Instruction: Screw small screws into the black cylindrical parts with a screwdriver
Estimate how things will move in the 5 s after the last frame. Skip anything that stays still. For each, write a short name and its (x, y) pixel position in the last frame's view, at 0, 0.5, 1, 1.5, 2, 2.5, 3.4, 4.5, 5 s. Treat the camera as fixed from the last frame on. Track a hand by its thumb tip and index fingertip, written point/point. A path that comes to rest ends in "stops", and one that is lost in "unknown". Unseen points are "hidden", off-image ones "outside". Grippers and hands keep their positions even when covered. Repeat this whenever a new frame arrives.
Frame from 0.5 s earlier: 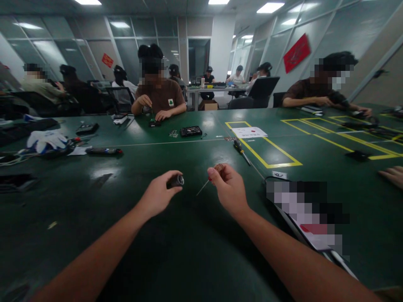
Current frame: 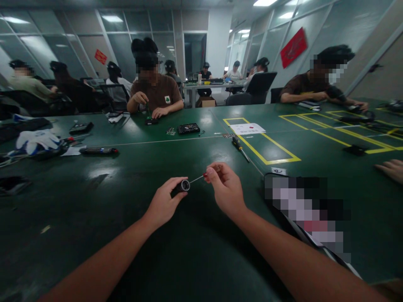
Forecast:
right hand: (207, 168)/(206, 171) (205, 171)/(203, 172) (206, 169)/(202, 174) (216, 160)/(212, 168) (206, 167)/(204, 168) (205, 170)/(204, 171) (207, 166)/(205, 169) (211, 163)/(210, 169) (208, 166)/(204, 171)

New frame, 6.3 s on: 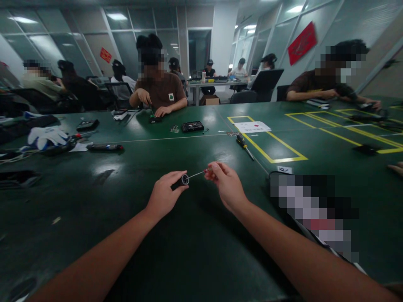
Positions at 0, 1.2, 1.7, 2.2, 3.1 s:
small red-handled screwdriver: (207, 170) (208, 172) (214, 166) stops
black cylindrical part with silver rim: (182, 180) (184, 184) (185, 182) (200, 198) (154, 173)
left hand: (185, 185)/(188, 172) (186, 187)/(190, 175) (187, 187)/(190, 174) (199, 203)/(205, 196) (163, 173)/(165, 171)
right hand: (212, 162)/(209, 167) (213, 164)/(208, 168) (223, 159)/(217, 162) stops

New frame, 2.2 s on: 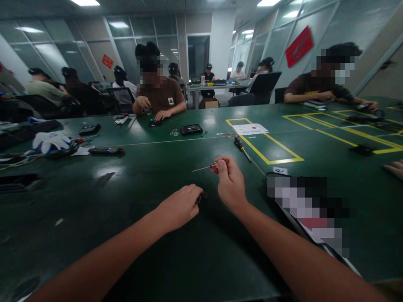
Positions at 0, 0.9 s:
black cylindrical part with silver rim: (197, 199) (153, 176)
left hand: (196, 204)/(203, 197) (162, 175)/(163, 173)

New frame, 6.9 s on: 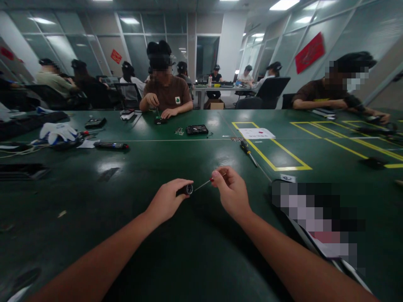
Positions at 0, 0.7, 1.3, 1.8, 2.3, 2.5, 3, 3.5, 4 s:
black cylindrical part with silver rim: (186, 190) (184, 187) (183, 185) (182, 184) (181, 184) (181, 184) (183, 185) stops
left hand: (187, 193)/(194, 181) (186, 192)/(190, 179) (184, 190)/(188, 177) (184, 190)/(187, 176) (183, 190)/(186, 177) (184, 189)/(187, 176) (185, 190)/(188, 177) stops
right hand: (213, 171)/(212, 175) (210, 175)/(208, 174) (210, 176)/(208, 175) (209, 175)/(207, 174) (211, 172)/(207, 174) (212, 169)/(207, 173) (221, 164)/(217, 170) (214, 171)/(210, 174) (211, 174)/(208, 177)

